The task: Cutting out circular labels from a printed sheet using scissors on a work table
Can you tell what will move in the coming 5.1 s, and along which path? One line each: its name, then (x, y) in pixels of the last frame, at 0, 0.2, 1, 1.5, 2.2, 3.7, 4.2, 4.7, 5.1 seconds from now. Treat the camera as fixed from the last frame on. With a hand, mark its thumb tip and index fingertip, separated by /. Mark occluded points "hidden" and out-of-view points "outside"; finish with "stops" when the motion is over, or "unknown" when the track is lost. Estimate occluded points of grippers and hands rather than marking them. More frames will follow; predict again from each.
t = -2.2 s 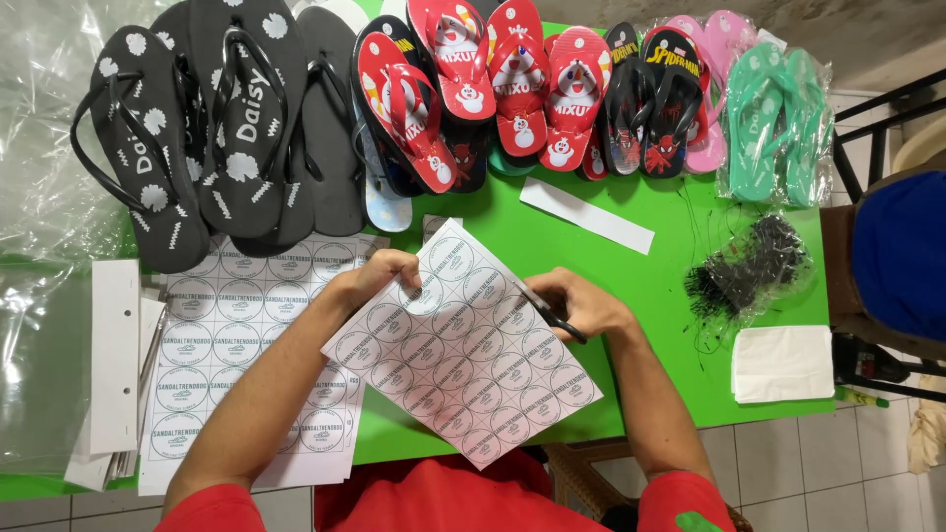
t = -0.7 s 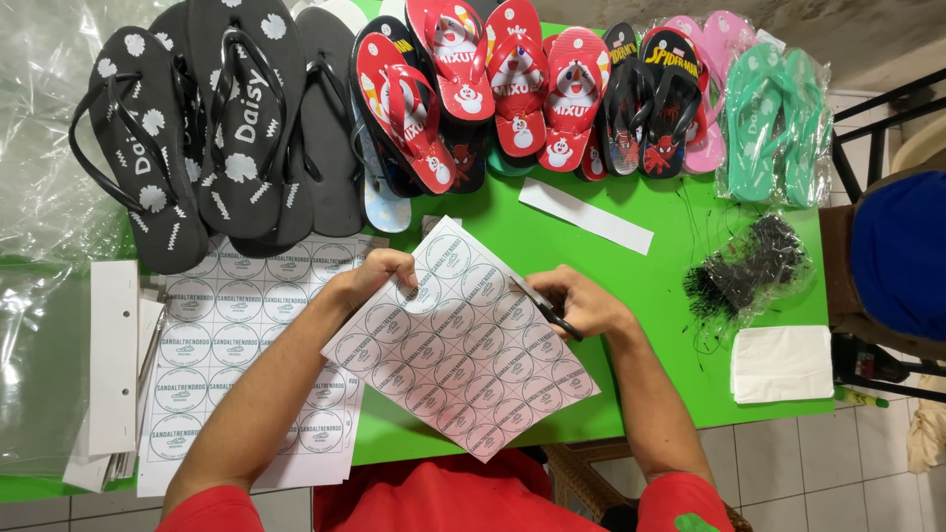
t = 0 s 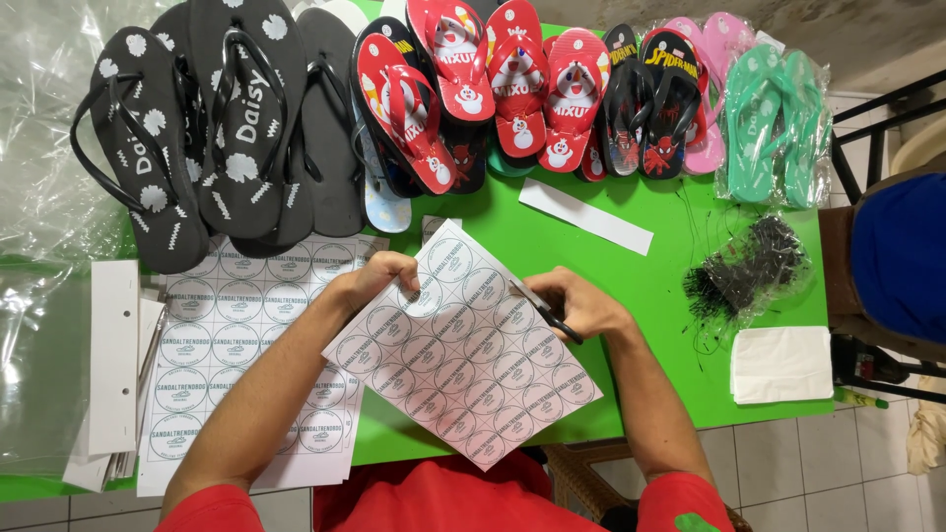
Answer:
printed sheet of circular labels: (463, 352) (464, 352) (462, 352) (464, 352) (466, 352) (466, 356) (466, 356) (481, 362) (479, 365)
left hand: (414, 294)/(403, 292) (414, 286)/(400, 282) (417, 292)/(406, 292) (416, 292)/(403, 290) (419, 294)/(405, 291) (417, 297)/(415, 300) (420, 293)/(421, 293) (441, 307)/(450, 301) (445, 297)/(446, 302)
right hand: (524, 342)/(531, 318) (528, 342)/(529, 316) (530, 340)/(512, 304) (532, 337)/(513, 301) (529, 337)/(512, 301) (526, 340)/(513, 305) (526, 338)/(512, 305) (534, 337)/(519, 307) (533, 338)/(518, 310)

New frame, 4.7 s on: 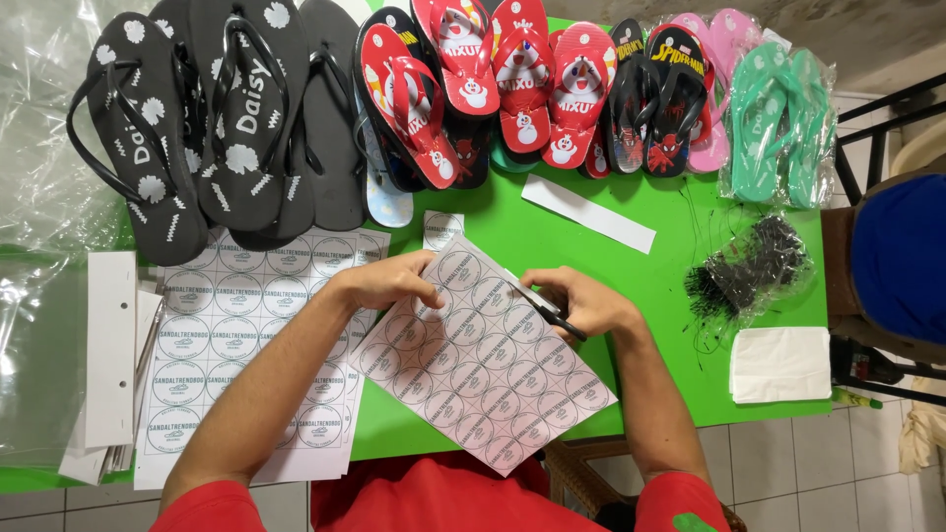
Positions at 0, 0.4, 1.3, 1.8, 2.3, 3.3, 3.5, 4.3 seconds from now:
left hand: (443, 305)/(451, 298) (446, 295)/(447, 300) (459, 296)/(459, 303) (463, 297)/(460, 304) (455, 298)/(453, 304) (460, 301)/(454, 310) (459, 301)/(455, 309) (441, 294)/(440, 303)

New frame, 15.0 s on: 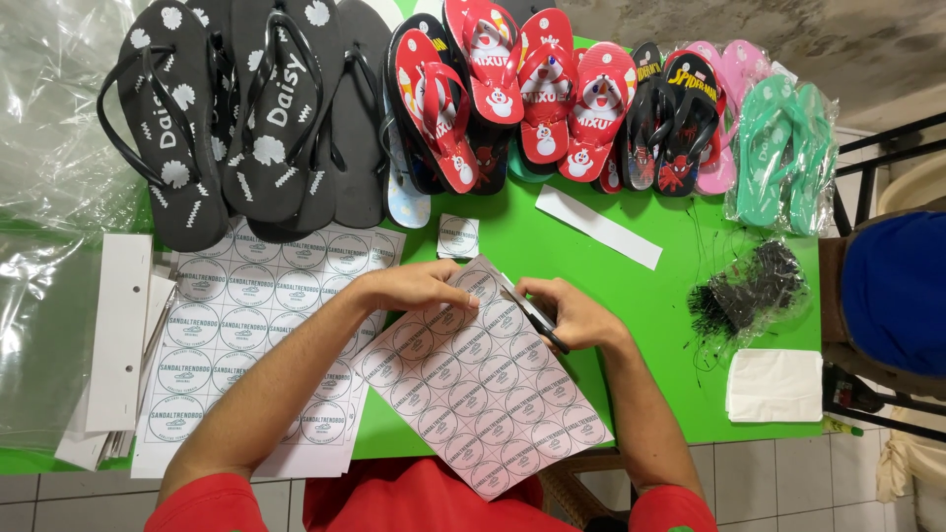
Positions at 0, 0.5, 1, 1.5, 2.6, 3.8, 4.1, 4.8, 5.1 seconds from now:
left hand: (483, 308)/(470, 319) (485, 308)/(471, 323) (486, 309)/(472, 324) (485, 310)/(473, 324) (475, 306)/(468, 319) (482, 301)/(452, 313) stops

